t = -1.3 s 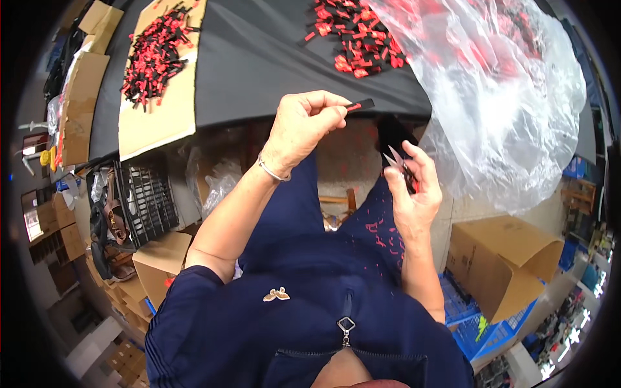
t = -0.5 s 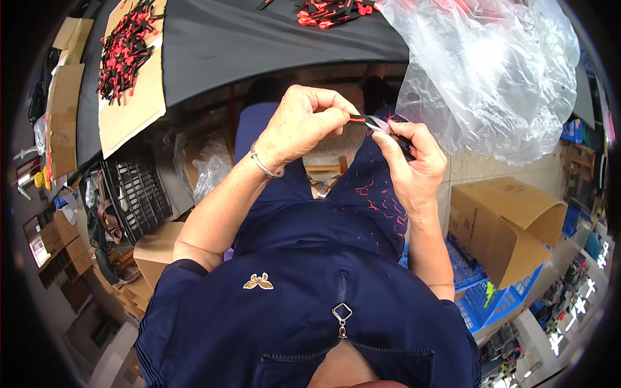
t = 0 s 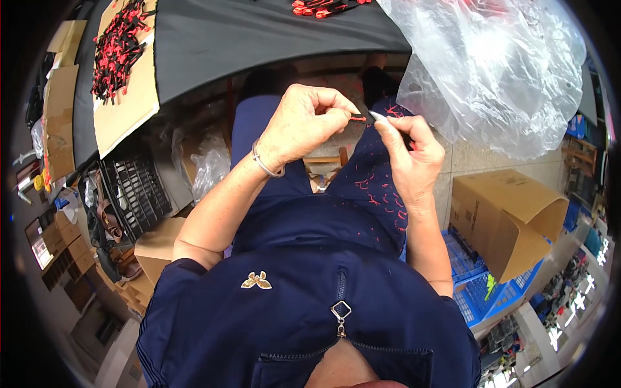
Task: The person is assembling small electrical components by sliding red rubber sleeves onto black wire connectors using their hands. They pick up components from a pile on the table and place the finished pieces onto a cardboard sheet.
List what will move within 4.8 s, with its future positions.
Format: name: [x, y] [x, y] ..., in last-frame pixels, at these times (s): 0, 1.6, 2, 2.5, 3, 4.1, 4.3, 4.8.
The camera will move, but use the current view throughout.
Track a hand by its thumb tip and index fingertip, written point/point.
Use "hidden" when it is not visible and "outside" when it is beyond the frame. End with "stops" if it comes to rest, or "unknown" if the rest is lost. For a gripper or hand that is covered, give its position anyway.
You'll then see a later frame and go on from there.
small thread snips: [392, 128] [398, 134] [391, 131] [389, 133] [396, 126] [378, 138] [383, 126] [382, 116]
black and red tab piece: [360, 118] [353, 119] [359, 119] [360, 121] [360, 125] [352, 125] [311, 93] hidden
left hand: [344, 116]/[352, 120] [345, 127]/[348, 123] [350, 125]/[356, 122] [351, 126]/[358, 124] [350, 131]/[355, 124] [349, 131]/[351, 127] [308, 99]/[309, 92] outside
right hand: [379, 126]/[389, 125] [376, 133]/[382, 126] [378, 134]/[394, 124] [376, 133]/[390, 126] [389, 123]/[392, 121] [368, 136]/[380, 134] [373, 126]/[382, 124] [371, 118]/[376, 112]

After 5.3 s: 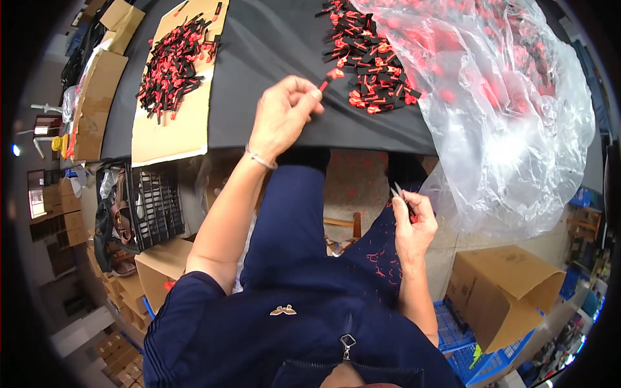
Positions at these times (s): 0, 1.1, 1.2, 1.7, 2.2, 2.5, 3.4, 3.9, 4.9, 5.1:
small thread snips: [405, 203] [403, 205] [403, 206] [402, 210] [397, 226] [396, 227] [392, 226] [391, 226] [396, 218] [394, 219]
black and red tab piece: [327, 82] [381, 209] [378, 211] [381, 212] [384, 210] [383, 210] [380, 210] [382, 211] [374, 222] [372, 219]
left hand: [321, 93]/[318, 97] [373, 223]/[375, 213] [375, 221]/[374, 216] [371, 214]/[376, 215] [370, 215]/[377, 214] [370, 214]/[376, 214] [369, 213]/[373, 214] [368, 212]/[373, 215] [363, 219]/[370, 219] [364, 216]/[370, 218]
right hand: [396, 200]/[401, 195] [390, 205]/[401, 190] [389, 204]/[402, 190] [389, 209]/[404, 194] [386, 224]/[398, 221] [385, 224]/[396, 221] [385, 221]/[392, 220] [383, 223]/[391, 223] [384, 222]/[382, 218] [379, 223]/[379, 221]

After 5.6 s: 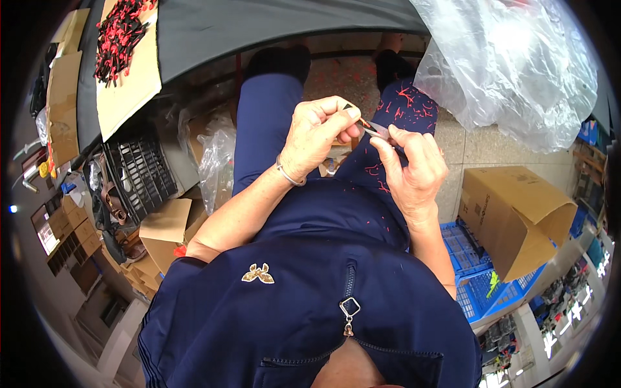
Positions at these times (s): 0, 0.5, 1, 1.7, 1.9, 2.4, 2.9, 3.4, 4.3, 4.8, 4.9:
small thread snips: [389, 139] [387, 138] [380, 128] [398, 111] [401, 111] [401, 113] [400, 111] [405, 100] [402, 124] stops
black and red tab piece: hidden hidden hidden outside outside outside outside [348, 35] [383, 102] stops
left hand: [354, 110]/[358, 122] [359, 112]/[360, 126] [351, 106]/[353, 120] outside outside outside outside [328, 43]/[332, 49] [361, 107]/[368, 109] stops
right hand: [376, 141]/[394, 131] [377, 138]/[392, 132] [374, 129]/[386, 126] [386, 110]/[393, 105] [389, 110]/[395, 105] [387, 109]/[396, 105] [387, 108]/[395, 104] [387, 98]/[400, 88] [387, 123]/[409, 113] [390, 124]/[410, 116] [388, 123]/[405, 117]

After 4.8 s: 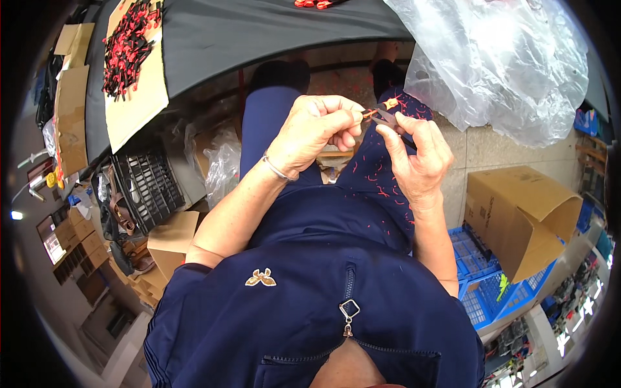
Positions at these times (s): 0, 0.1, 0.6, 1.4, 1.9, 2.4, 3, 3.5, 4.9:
small thread snips: [395, 127] [395, 127] [414, 126] [391, 132] [395, 132] [401, 128] [398, 112] [403, 137] [389, 129]
black and red tab piece: [376, 110] [375, 110] [370, 108] [371, 118] [373, 115] [378, 115] [379, 124] [374, 124] [369, 109]
left hand: [358, 112]/[361, 117] [358, 113]/[361, 119] [352, 117]/[357, 117] [361, 121]/[365, 124] [361, 120]/[368, 122] [360, 120]/[369, 123] [369, 135]/[366, 122] [362, 130]/[363, 130] [356, 117]/[361, 121]
right hand: [383, 128]/[401, 119] [381, 128]/[396, 120] [400, 129]/[408, 120] [380, 133]/[389, 128] [384, 132]/[397, 129] [389, 127]/[398, 125] [382, 114]/[390, 99] [380, 131]/[388, 120] [377, 130]/[385, 127]

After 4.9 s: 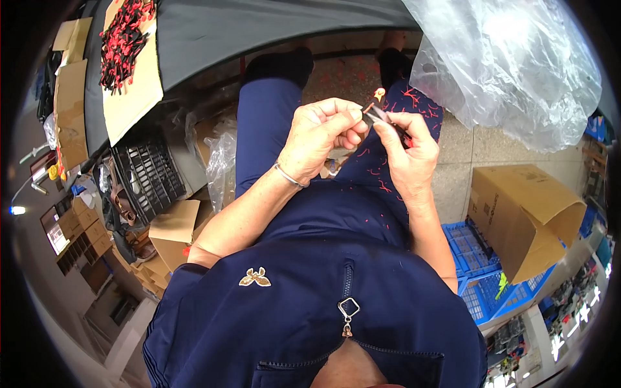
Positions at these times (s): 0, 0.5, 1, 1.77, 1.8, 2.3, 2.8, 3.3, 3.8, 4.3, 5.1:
small thread snips: [392, 125] [390, 108] [386, 111] [379, 116] [380, 118] [388, 119] [389, 118] [389, 107] [380, 149] [388, 140] [383, 141]
black and red tab piece: hidden outside outside outside outside outside [306, 22] [360, 111] [359, 130] stops
left hand: [357, 112]/[362, 115] [146, 65]/[160, 43] unknown
right hand: [379, 125]/[388, 123] [384, 110]/[389, 105] [375, 110]/[380, 106] [370, 120]/[383, 108] [373, 122]/[385, 109] [389, 123]/[396, 105] [375, 104]/[379, 103] [364, 108]/[368, 102] [364, 149]/[384, 139] [367, 144]/[383, 133] [370, 144]/[384, 134]

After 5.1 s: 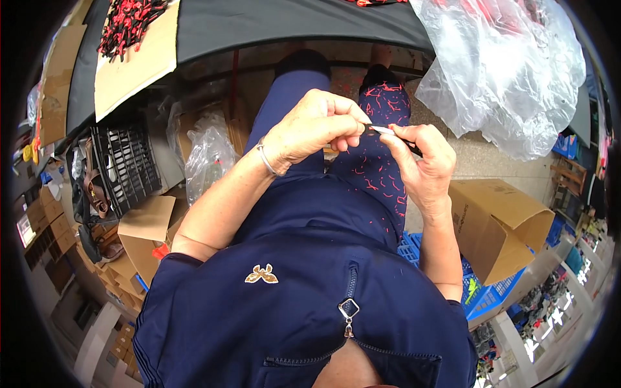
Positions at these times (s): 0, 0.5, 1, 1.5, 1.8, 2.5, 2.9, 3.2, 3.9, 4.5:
small thread snips: [397, 138] [396, 122] [397, 121] [394, 127] [398, 122] [396, 123] [400, 89] [391, 91] [396, 98] [390, 118]
black and red tab piece: [372, 127] [376, 132] [375, 126] [338, 72] hidden hidden hidden hidden hidden hidden
black and red tab piece: hidden hidden hidden hidden hidden outside [348, 22] [370, 71] [371, 104] [376, 102]
left hand: [360, 125]/[366, 131] [364, 136]/[369, 135] [364, 134]/[366, 133] [321, 86]/[324, 84] outside outside [332, 33]/[337, 32] [357, 79]/[360, 81] [360, 108]/[360, 107] [359, 103]/[363, 107]
right hand: [384, 140]/[398, 132] [377, 126]/[389, 111] [382, 122]/[397, 103] [383, 125]/[390, 124] [388, 119]/[393, 116] [387, 119]/[393, 117] [385, 88]/[396, 83] [378, 89]/[393, 88] [380, 99]/[394, 85] [378, 119]/[394, 114]

